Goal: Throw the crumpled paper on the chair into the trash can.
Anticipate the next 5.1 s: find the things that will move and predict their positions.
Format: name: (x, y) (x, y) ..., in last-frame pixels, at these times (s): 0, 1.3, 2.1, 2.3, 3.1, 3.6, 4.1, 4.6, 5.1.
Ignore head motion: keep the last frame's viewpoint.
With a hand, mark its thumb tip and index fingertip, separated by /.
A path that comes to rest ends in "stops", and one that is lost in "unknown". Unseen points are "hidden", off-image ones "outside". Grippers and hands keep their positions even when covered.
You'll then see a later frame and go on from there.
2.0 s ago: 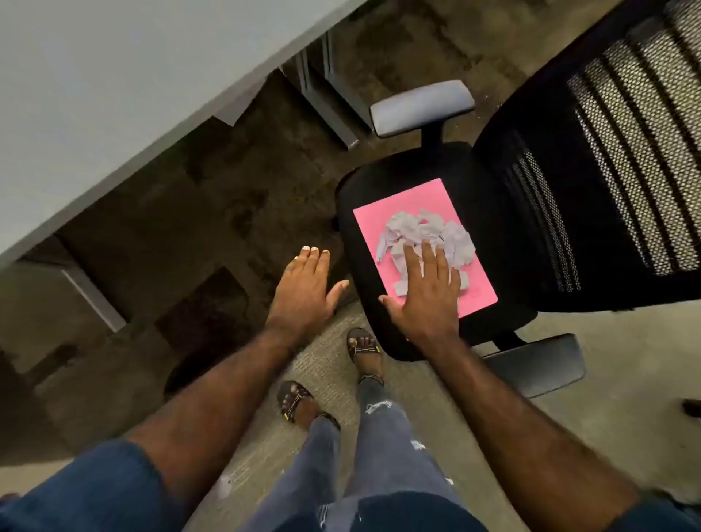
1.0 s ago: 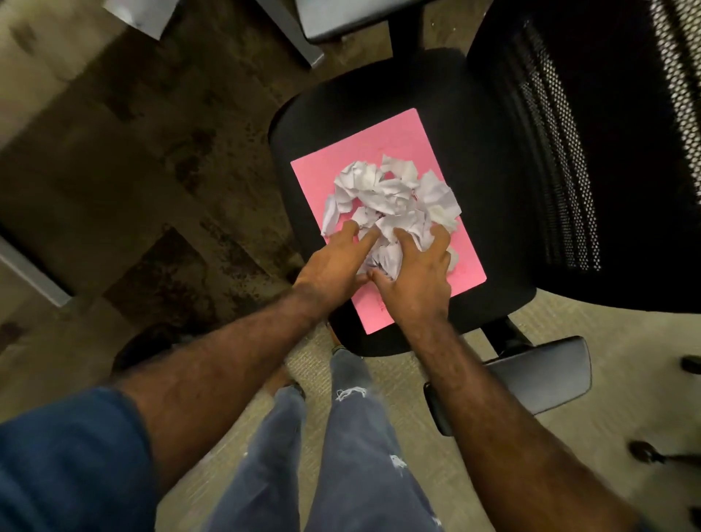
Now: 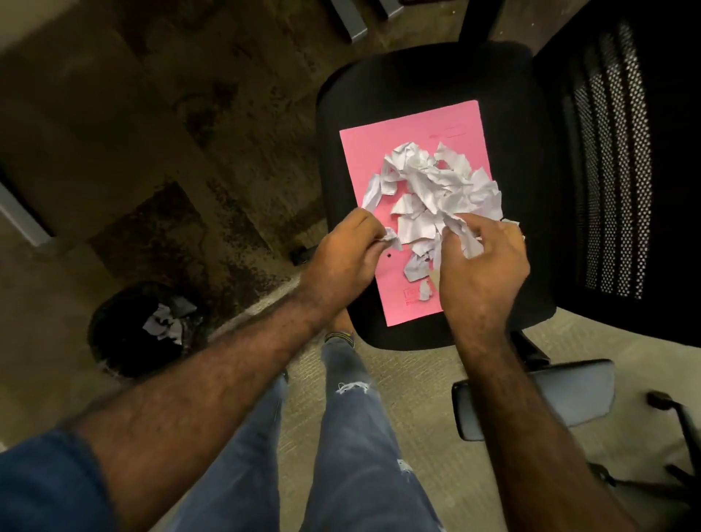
small bunch of crumpled paper: (433, 238) (106, 355) (90, 364) hidden hidden hidden hidden hidden hidden
large bunch of crumpled paper: (416, 208) (416, 208) (416, 208) (416, 208) (416, 208) (416, 208) (416, 208) (433, 225) (428, 216)
left hand: (387, 239)/(378, 240) (108, 369)/(105, 368) (88, 380)/(83, 367) (104, 370)/(99, 354) (257, 243)/(255, 225) (364, 227)/(350, 183) (419, 233)/(407, 151) (421, 223)/(412, 168) (413, 213)/(412, 195)
right hand: (455, 228)/(463, 215) (117, 356)/(113, 346) (99, 365)/(85, 337) (111, 356)/(91, 328) (269, 256)/(267, 207) (370, 226)/(400, 174) (424, 230)/(491, 177) (410, 277)/(470, 217) (431, 240)/(454, 220)

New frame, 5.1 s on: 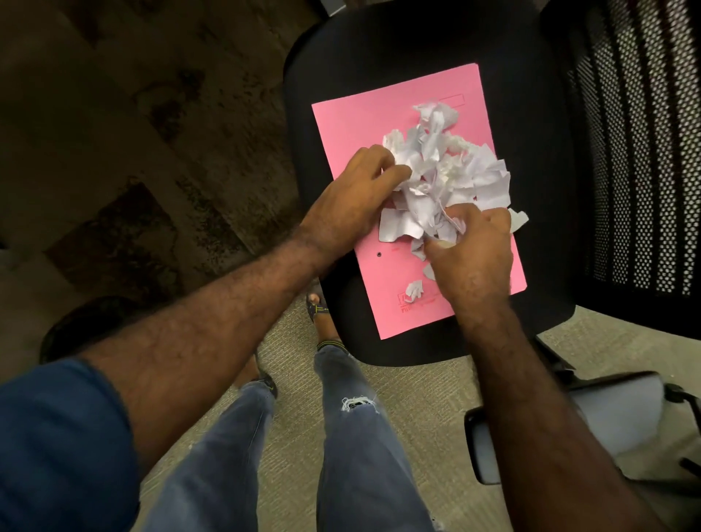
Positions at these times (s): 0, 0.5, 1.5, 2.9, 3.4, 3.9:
large bunch of crumpled paper: (425, 203) (426, 192) (277, 201) (20, 400) (27, 401) hidden
left hand: (407, 199)/(404, 179) (365, 174)/(374, 152) (201, 207)/(200, 184) outside (27, 409)/(10, 408) (61, 369)/(41, 363)
right hand: (429, 233)/(456, 208) (456, 208)/(465, 203) (290, 205)/(303, 204) (27, 404)/(27, 386) (24, 413)/(10, 378) (62, 387)/(47, 339)

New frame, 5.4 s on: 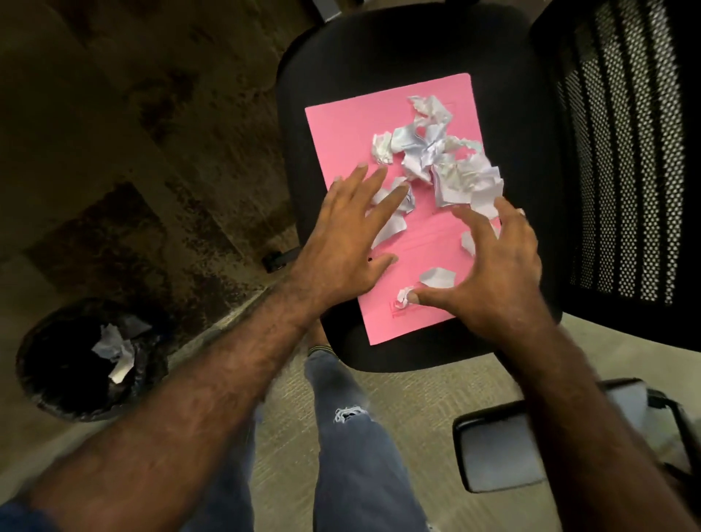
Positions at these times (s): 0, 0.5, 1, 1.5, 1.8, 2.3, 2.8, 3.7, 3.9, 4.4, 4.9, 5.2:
crumpled white paper scrap: (389, 225) (389, 224) (380, 219) (279, 222) (188, 254) (65, 340) (29, 384) hidden hidden hidden hidden hidden
small white paper scraps: (437, 277) (435, 279) (399, 278) (315, 266) (228, 278) (96, 335) (39, 379) hidden hidden hidden hidden hidden
left hand: (397, 256)/(398, 183) (388, 238)/(389, 202) (359, 232)/(363, 219) (250, 243)/(257, 228) (156, 280)/(163, 263) (36, 372)/(41, 353) (8, 417)/(7, 400) (40, 389)/(27, 365) (64, 357)/(50, 332) (163, 266)/(154, 236) (272, 197)/(273, 160) (370, 186)/(354, 121)
right hand: (403, 292)/(457, 205) (395, 305)/(438, 241) (391, 286)/(394, 271) (308, 274)/(304, 266) (221, 287)/(211, 278) (85, 341)/(73, 338) (25, 388)/(20, 382) (36, 382)/(17, 356) (66, 357)/(47, 329) (170, 272)/(162, 226) (296, 180)/(313, 122) (388, 165)/(426, 101)

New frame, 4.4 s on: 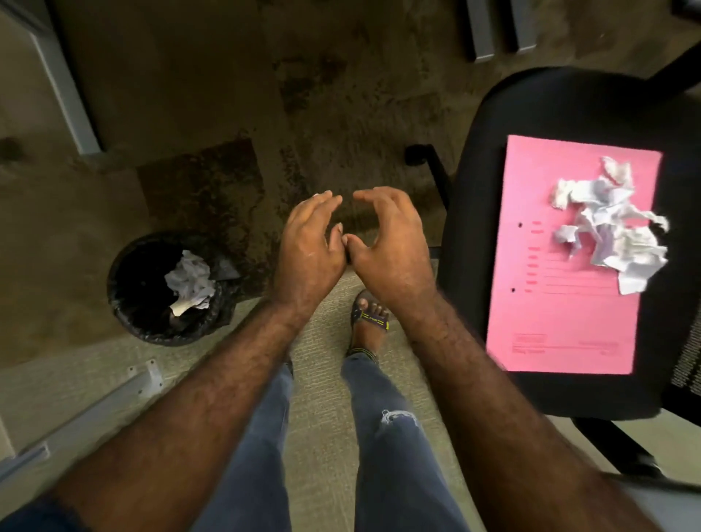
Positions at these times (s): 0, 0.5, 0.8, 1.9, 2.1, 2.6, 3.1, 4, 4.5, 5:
wad of crumpled white paper: (608, 228) (608, 228) (608, 228) (599, 234) (595, 233) (542, 225) (369, 204) (113, 283) (119, 289) hidden
left hand: (333, 230)/(334, 201) (465, 204)/(479, 173) (565, 226)/(575, 164) (593, 236)/(613, 207) (582, 229)/(585, 214) (511, 215)/(516, 207) (328, 210)/(341, 198) (91, 306)/(98, 293) (108, 307)/(99, 288) (131, 299)/(120, 268)
right hand: (348, 238)/(358, 195) (518, 199)/(556, 154) (606, 215)/(676, 172) (578, 248)/(611, 223) (580, 237)/(607, 224) (548, 222)/(556, 214) (371, 205)/(377, 188) (117, 281)/(115, 271) (109, 297)/(125, 264) (143, 287)/(165, 251)

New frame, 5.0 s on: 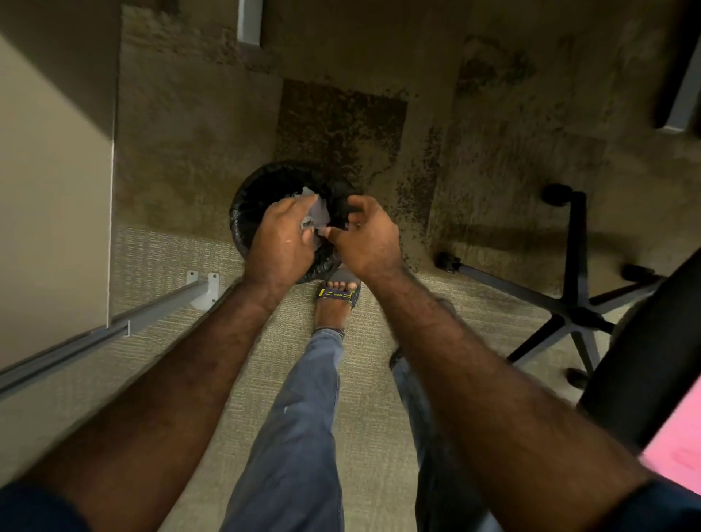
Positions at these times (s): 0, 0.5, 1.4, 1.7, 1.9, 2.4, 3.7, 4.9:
small crumpled paper ball: outside outside outside outside outside outside (468, 234) (273, 231)
crumpled white paper pieces: outside outside outside outside outside outside (513, 218) (290, 212)
left hand: (305, 233)/(308, 197) (440, 236)/(454, 202) outside outside outside outside (457, 235)/(464, 230) (259, 234)/(261, 216)
right hand: (327, 228)/(353, 199) (462, 243)/(490, 203) outside outside outside outside (522, 231)/(505, 223) (298, 214)/(287, 203)

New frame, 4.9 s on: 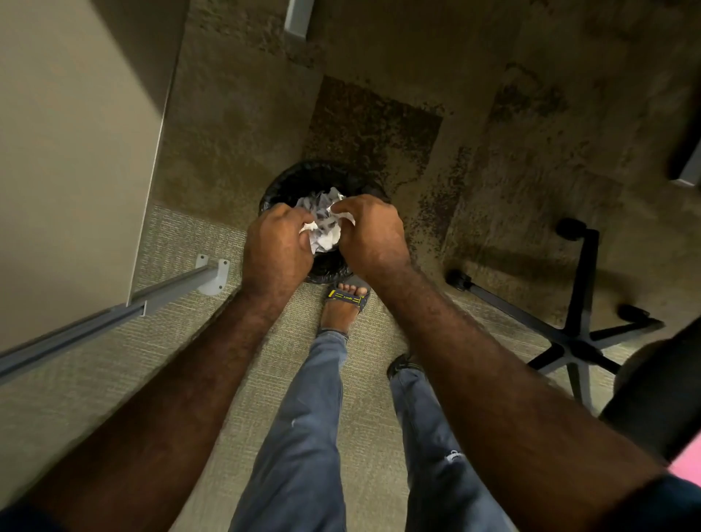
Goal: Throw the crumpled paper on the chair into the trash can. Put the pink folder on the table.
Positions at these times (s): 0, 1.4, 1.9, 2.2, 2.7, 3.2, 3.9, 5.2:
pink folder: (690, 461) (690, 461) (690, 461) (690, 461) outside outside outside hidden
left hand: (303, 234)/(307, 216) (571, 310)/(571, 295) outside outside outside outside outside unknown
right hand: (347, 220)/(335, 207) (597, 326)/(611, 295) outside outside outside outside outside unknown

